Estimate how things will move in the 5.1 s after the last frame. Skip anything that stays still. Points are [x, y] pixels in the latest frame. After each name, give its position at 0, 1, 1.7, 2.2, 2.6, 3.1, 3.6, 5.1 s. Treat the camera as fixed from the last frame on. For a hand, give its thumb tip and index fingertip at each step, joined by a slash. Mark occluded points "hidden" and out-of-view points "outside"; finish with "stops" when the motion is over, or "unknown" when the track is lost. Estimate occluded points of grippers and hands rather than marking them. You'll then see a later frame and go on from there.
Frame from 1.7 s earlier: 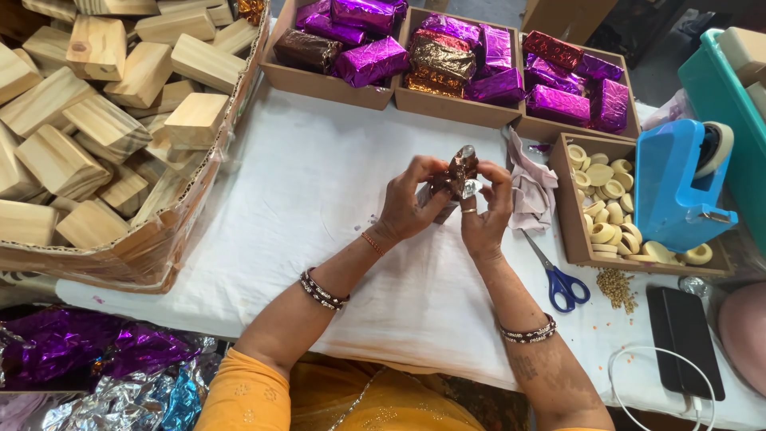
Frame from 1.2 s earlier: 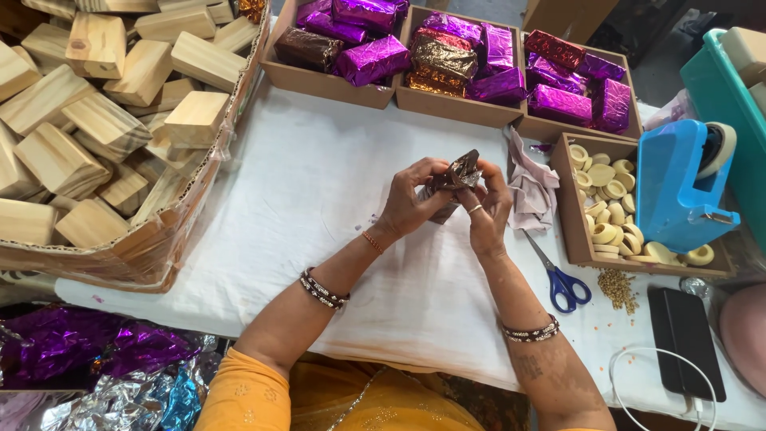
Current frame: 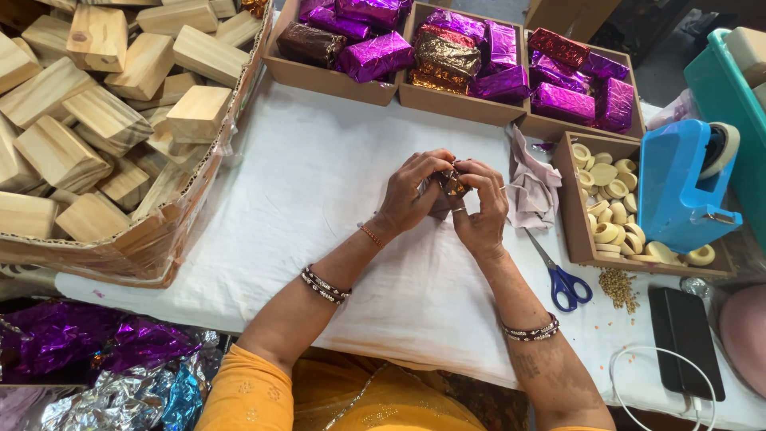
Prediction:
block wrapped in bronze foil: [446, 192] [448, 175] stops
left hand: [434, 181]/[447, 169] [435, 181]/[450, 173] [444, 180]/[435, 146] [449, 185]/[438, 153] [446, 176]/[435, 174] [447, 174]/[438, 172] [449, 174]/[435, 172] [443, 177]/[438, 151]
right hand: [452, 189]/[460, 179] [458, 186]/[459, 180] [459, 187]/[459, 181] [461, 179]/[476, 153] [457, 176]/[475, 155] [459, 176]/[476, 155] [456, 177]/[473, 156] [465, 177]/[476, 147]

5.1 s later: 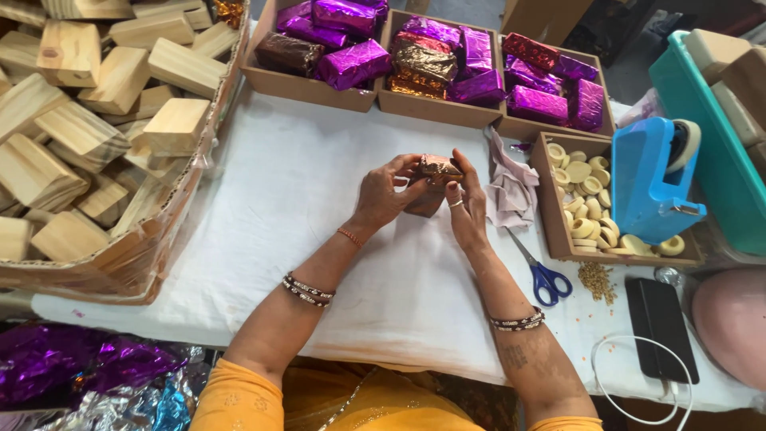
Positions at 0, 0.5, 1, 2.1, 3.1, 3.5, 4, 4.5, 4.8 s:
right hand: [448, 181]/[458, 151] [440, 181]/[444, 159] [439, 183]/[451, 159] [687, 183]/[681, 194] [689, 188]/[687, 196] [679, 209]/[676, 217] stops

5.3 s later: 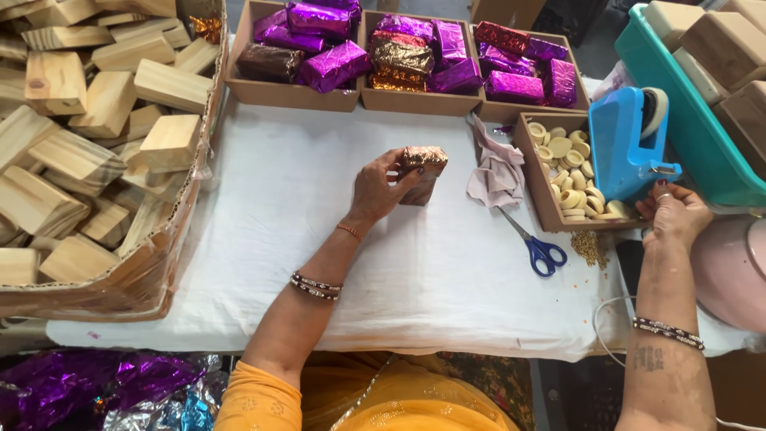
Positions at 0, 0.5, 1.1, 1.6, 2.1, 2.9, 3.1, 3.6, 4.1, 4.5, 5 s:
block wrapped in bronze foil: [420, 174] [421, 170] [420, 164] [421, 163] [396, 159] [410, 141] [428, 139] [438, 156] [423, 172] [419, 176] [426, 181]
left hand: [420, 172]/[409, 152] [420, 168]/[408, 147] [419, 166]/[405, 145] [420, 166]/[405, 145] [378, 143]/[380, 141] [375, 143]/[379, 141] [398, 154]/[393, 146] [411, 164]/[406, 147] [425, 167]/[417, 149] [419, 168]/[420, 154] [422, 170]/[425, 163]
right hand: [658, 178]/[663, 185] [585, 173]/[589, 171] [431, 170]/[430, 174] [430, 168]/[429, 182] [443, 157]/[441, 166] [430, 162]/[425, 153] [455, 151]/[441, 146] [463, 153]/[457, 144] [432, 170]/[442, 150] [436, 169]/[437, 159] [438, 169]/[436, 154]

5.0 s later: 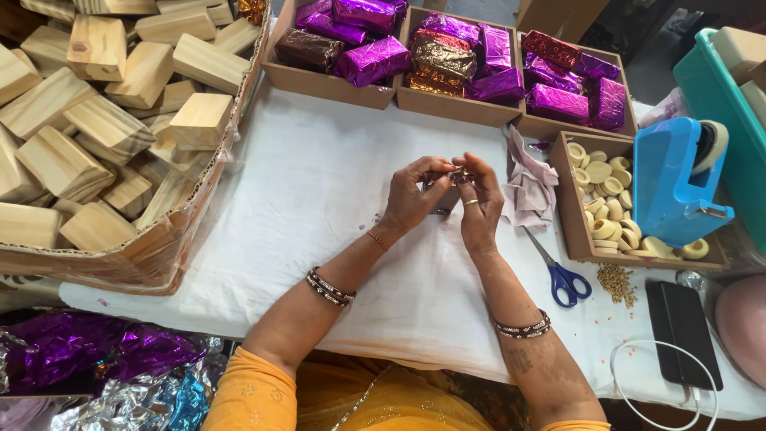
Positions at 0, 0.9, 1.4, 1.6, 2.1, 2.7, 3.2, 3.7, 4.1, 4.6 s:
left hand: [445, 177]/[450, 170] [441, 172]/[446, 167] [437, 173]/[451, 167] [452, 171]/[462, 162] [446, 175]/[457, 162] [448, 178]/[453, 147] [448, 175]/[454, 169] [445, 176]/[447, 160] [446, 176]/[437, 161] [442, 179]/[448, 166]
right hand: [463, 178]/[462, 163] [467, 177]/[461, 172] [465, 177]/[458, 170] [468, 174]/[467, 168] [487, 173]/[480, 158] [474, 178]/[469, 164] [468, 176]/[462, 171] stops

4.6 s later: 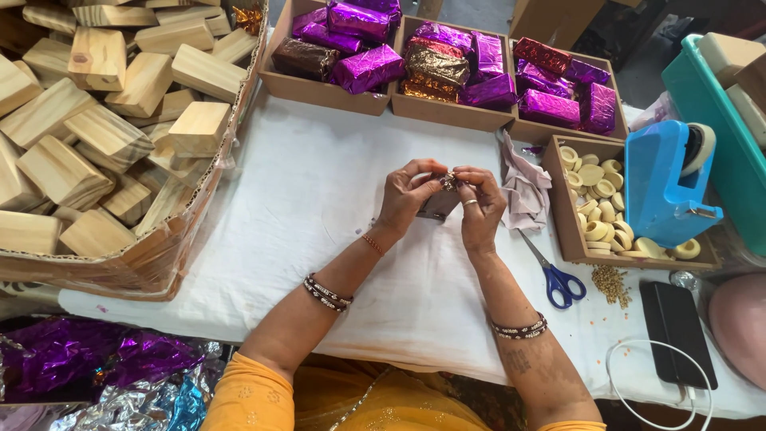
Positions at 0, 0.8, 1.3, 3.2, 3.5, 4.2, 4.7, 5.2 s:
right hand: [462, 185]/[458, 179] [479, 177]/[467, 168] [463, 182]/[463, 177] unknown

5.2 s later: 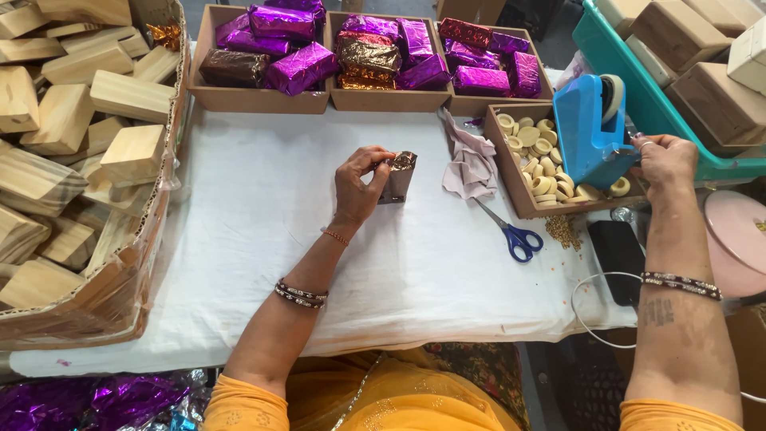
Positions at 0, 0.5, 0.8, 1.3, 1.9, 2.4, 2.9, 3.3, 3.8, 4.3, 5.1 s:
block wrapped in bronze foil: [397, 177] [397, 176] [397, 177] [397, 177] [411, 176] [412, 190] [414, 186] [417, 189] [404, 174] [399, 174] [378, 157]
left hand: [383, 162]/[392, 156] [383, 162]/[393, 156] [384, 162]/[393, 156] [384, 162]/[392, 156] [404, 170]/[409, 163] [423, 184]/[423, 179] [425, 186]/[416, 173] [426, 186]/[426, 177] [394, 168]/[397, 160] [394, 172]/[388, 156] [361, 148]/[341, 137]
right hand: [635, 134]/[635, 143] [630, 152]/[629, 159] [628, 157]/[629, 163] [625, 158]/[627, 164] [601, 161]/[603, 165] [436, 173]/[432, 176] [434, 176]/[434, 180] [434, 177]/[438, 177] [423, 164]/[434, 161] [431, 162]/[435, 157] [389, 202]/[408, 144]

